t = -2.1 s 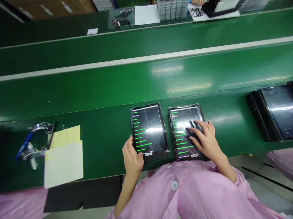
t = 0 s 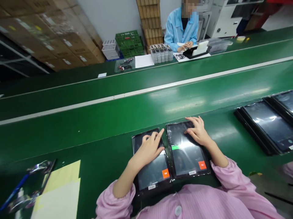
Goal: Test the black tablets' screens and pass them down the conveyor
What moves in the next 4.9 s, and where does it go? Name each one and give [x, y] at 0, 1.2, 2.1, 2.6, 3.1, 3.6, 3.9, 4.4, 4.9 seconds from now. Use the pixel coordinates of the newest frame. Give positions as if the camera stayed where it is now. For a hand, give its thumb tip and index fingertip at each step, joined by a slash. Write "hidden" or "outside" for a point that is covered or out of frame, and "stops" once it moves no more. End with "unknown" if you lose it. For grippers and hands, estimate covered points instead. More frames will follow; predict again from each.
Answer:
left hand: [162, 145]/[164, 130] [158, 124]/[158, 130] [168, 138]/[168, 125] [166, 139]/[165, 126] [152, 133]/[151, 132] [153, 139]/[153, 132] [151, 131]/[154, 130] [157, 155]/[160, 128] [155, 149]/[162, 135]
right hand: [186, 129]/[182, 130] [196, 124]/[189, 120] [193, 121]/[189, 125] [199, 119]/[190, 121] [192, 126]/[185, 122] [186, 133]/[189, 114] [189, 128]/[191, 114] [190, 144]/[192, 119] [195, 136]/[196, 127]

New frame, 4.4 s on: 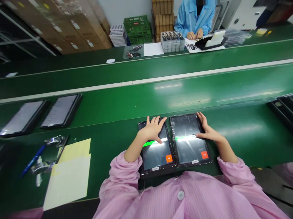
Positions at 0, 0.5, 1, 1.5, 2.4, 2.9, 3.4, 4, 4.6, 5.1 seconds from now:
left hand: [160, 142]/[165, 117] [159, 137]/[167, 124] [159, 136]/[167, 127] [159, 137]/[166, 126] [159, 137]/[167, 126] [164, 135]/[168, 125] [161, 137]/[167, 124] [160, 138]/[166, 114] [158, 140]/[166, 115] [154, 139]/[155, 129]
right hand: [194, 134]/[199, 111] [199, 128]/[200, 119] [200, 128]/[200, 124] stops

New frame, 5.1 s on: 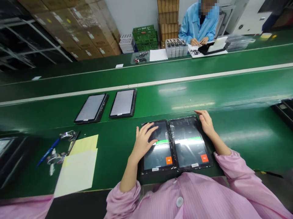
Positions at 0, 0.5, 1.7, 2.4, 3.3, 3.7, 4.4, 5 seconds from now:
black tablet in plastic film: [157, 146] [157, 146] [157, 146] [157, 146] [153, 153] hidden hidden hidden
black tablet in plastic film: [190, 143] [190, 143] [190, 143] [190, 143] [188, 145] [156, 154] [222, 122] [238, 122]
left hand: [156, 138]/[157, 127] [146, 163]/[138, 146] [161, 129]/[166, 127] [159, 129]/[165, 127] [150, 152]/[145, 135] [124, 161]/[134, 144] unknown
right hand: [201, 115]/[193, 112] [187, 164]/[182, 158] [197, 124]/[196, 122] [198, 124]/[201, 118] [199, 133]/[197, 133] [167, 139]/[165, 131] [190, 134]/[190, 122] [207, 115]/[208, 109]

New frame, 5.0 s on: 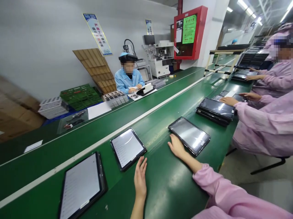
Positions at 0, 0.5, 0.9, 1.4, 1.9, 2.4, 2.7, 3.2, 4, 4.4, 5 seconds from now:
black tablet in plastic film: [189, 135] [208, 127] [205, 128] stops
black tablet with lit screen: [82, 186] [82, 186] [101, 165] [104, 159] [108, 167] outside outside stops
black tablet with lit screen: [128, 148] [128, 148] [128, 148] [135, 135] [137, 144] [154, 178] [146, 190] stops
left hand: [137, 167]/[141, 158] [93, 214]/[97, 205] [86, 197]/[92, 183] [99, 185]/[101, 179] [108, 203]/[109, 191] outside outside outside outside outside outside
right hand: [169, 143]/[168, 137] [194, 135]/[193, 137] [154, 148]/[152, 151] [150, 143]/[149, 143] [150, 153]/[155, 155] [197, 199]/[205, 201] [189, 182]/[197, 185] [177, 182]/[172, 177] [170, 187]/[162, 175] [169, 180]/[161, 172] [165, 159]/[161, 151]

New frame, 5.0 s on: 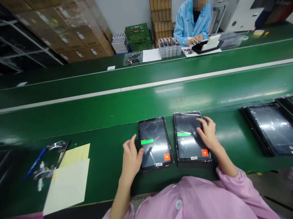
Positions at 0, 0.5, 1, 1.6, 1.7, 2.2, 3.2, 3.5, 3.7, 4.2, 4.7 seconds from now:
left hand: [141, 145]/[135, 134] [165, 129]/[168, 118] [165, 133]/[161, 131] [155, 119]/[155, 122] [154, 114]/[155, 118] [162, 112]/[163, 120] [164, 113]/[162, 121] [163, 112]/[161, 121] [167, 119]/[167, 121] [169, 128]/[173, 118] [157, 121]/[159, 121]
right hand: [195, 126]/[194, 118] [192, 114]/[181, 115] [191, 116]/[184, 121] [198, 111]/[190, 117] [201, 109]/[191, 115] [200, 109]/[190, 116] [200, 108]/[192, 110] [198, 109]/[192, 111] [193, 112]/[192, 117] [202, 109]/[191, 114] [195, 113]/[189, 117]

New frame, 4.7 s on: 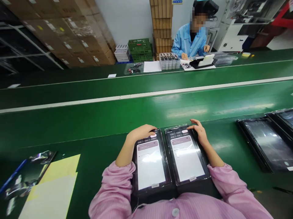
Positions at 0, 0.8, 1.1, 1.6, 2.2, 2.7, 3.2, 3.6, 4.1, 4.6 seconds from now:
left hand: [155, 132]/[157, 132] [153, 138]/[158, 128] [155, 152]/[160, 128] [156, 145]/[163, 139] [156, 146]/[163, 140] [156, 146]/[163, 138] [157, 146]/[163, 129] [158, 145]/[158, 127] [158, 144]/[154, 131] [158, 146]/[155, 134]
right hand: [194, 125]/[188, 128] [191, 133]/[193, 123] [190, 145]/[193, 127] [195, 139]/[194, 136] [194, 139]/[195, 137] [195, 139]/[194, 133] [195, 139]/[194, 133] [187, 150]/[188, 137] [167, 186]/[153, 174] [163, 181]/[149, 180]

